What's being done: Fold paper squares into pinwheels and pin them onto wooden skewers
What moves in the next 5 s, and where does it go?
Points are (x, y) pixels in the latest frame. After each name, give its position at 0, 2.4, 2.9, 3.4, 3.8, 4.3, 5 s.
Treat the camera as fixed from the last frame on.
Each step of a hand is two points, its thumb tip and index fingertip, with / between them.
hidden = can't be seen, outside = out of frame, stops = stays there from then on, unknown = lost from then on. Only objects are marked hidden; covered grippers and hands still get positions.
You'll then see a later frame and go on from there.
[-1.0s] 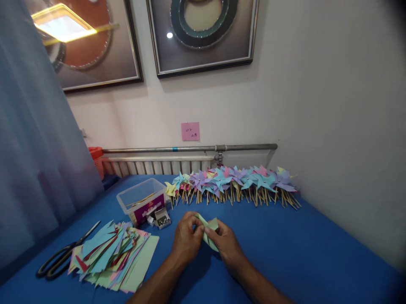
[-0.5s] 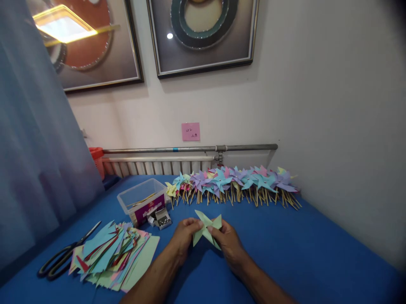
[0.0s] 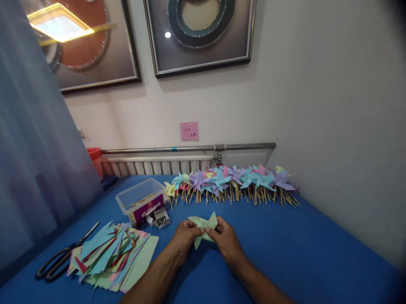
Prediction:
light green paper pinwheel: (204, 229) (205, 230) (206, 230) (206, 229) (214, 224) stops
right hand: (203, 226)/(207, 224) (206, 229)/(202, 224) (207, 230)/(203, 223) (209, 229)/(205, 222) (215, 221)/(212, 216) stops

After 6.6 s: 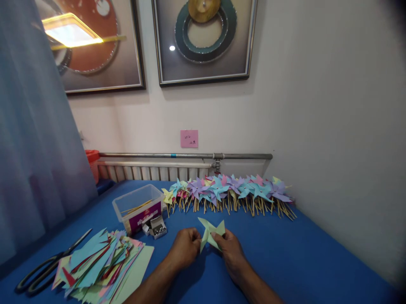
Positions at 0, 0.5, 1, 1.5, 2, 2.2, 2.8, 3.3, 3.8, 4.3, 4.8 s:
light green paper pinwheel: (211, 233) (211, 233) (211, 233) (212, 233) (217, 228) (219, 226) (216, 216) (214, 210) (211, 206) (212, 207) (213, 208)
wooden skewer: hidden hidden hidden hidden hidden (203, 239) (205, 232) (204, 228) stops
left hand: (198, 242)/(201, 243) (198, 242)/(201, 244) (198, 242)/(201, 246) (198, 242)/(201, 246) (199, 243)/(201, 245) (199, 242)/(199, 245) (197, 242)/(197, 246) (197, 238)/(197, 241) stops

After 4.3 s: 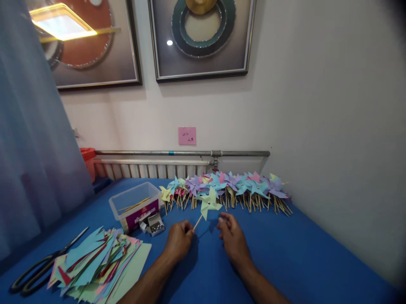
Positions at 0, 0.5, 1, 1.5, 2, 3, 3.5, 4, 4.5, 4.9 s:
wooden skewer: (198, 222) (199, 223) (199, 224) (198, 224) (197, 222) (208, 225) stops
left hand: (192, 230)/(193, 234) (193, 232)/(194, 236) (192, 231)/(193, 235) (190, 231)/(192, 234) (191, 229)/(192, 233) (208, 234)/(205, 241) (209, 235)/(205, 242) stops
right hand: (219, 217)/(217, 215) (219, 220)/(220, 209) (207, 232)/(204, 221) (221, 219)/(223, 207) (209, 227)/(206, 221) (205, 230)/(204, 239) stops

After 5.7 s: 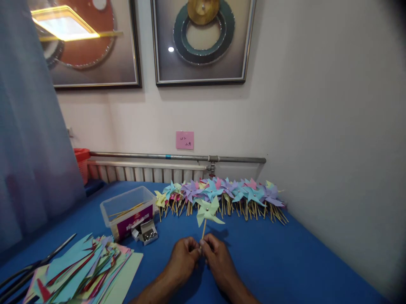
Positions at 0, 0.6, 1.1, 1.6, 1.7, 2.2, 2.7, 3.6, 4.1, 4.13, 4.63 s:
light green paper pinwheel: (208, 211) (206, 210) (207, 212) (207, 212) (206, 206) (204, 190) stops
wooden skewer: (204, 231) (203, 231) (204, 231) (204, 231) (205, 228) (204, 204) (204, 204) hidden hidden hidden hidden
left hand: (205, 246)/(197, 252) (199, 249)/(199, 256) (198, 248)/(199, 255) (198, 251)/(200, 256) (199, 252)/(201, 256) (200, 254)/(203, 259) (200, 256)/(202, 259) (196, 264)/(199, 267) (74, 274)/(78, 271) (66, 272)/(70, 267) (61, 266)/(67, 263)
right hand: (201, 239)/(202, 249) (201, 240)/(201, 247) (201, 241)/(201, 249) (203, 238)/(203, 246) (204, 232)/(204, 240) (204, 209)/(202, 213) (203, 207)/(202, 211) (202, 243)/(205, 257) (199, 245)/(205, 260) stops

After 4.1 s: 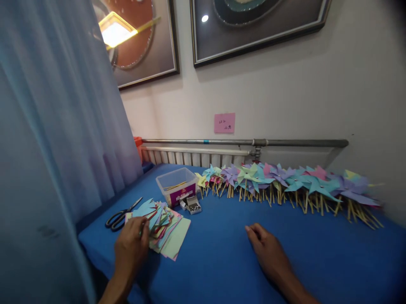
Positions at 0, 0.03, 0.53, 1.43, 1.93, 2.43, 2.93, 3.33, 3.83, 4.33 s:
light blue paper square: (145, 209) (145, 209) (146, 209) (148, 207) (158, 196) (249, 218) (246, 222) (247, 224) (248, 225) (250, 227)
left hand: (150, 222)/(151, 221) (145, 220)/(145, 217) (140, 215)/(142, 215) (144, 216)/(145, 219) (156, 202)/(155, 202) (243, 212)/(235, 213) (242, 215)/(234, 217) (241, 215)/(234, 216) (233, 217)/(237, 218) (237, 224)/(246, 226)
right hand: (246, 225)/(252, 240) (246, 225)/(253, 240) (246, 225)/(253, 240) (246, 225)/(252, 240) (246, 226)/(253, 240) (271, 211)/(247, 211) (255, 215)/(250, 217) (249, 218)/(245, 217) (249, 217)/(244, 221) (251, 218)/(246, 222)

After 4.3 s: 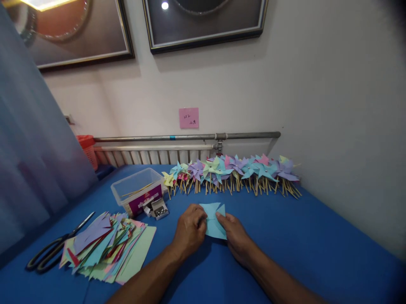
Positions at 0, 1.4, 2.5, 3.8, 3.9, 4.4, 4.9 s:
left hand: (201, 220)/(210, 220) (210, 218)/(201, 221) (207, 221)/(202, 224) stops
right hand: (214, 211)/(210, 215) (208, 217)/(206, 216) (211, 214)/(213, 215) (212, 212)/(211, 213) (211, 215)/(212, 215) (212, 220)/(214, 217) (213, 223)/(213, 215)

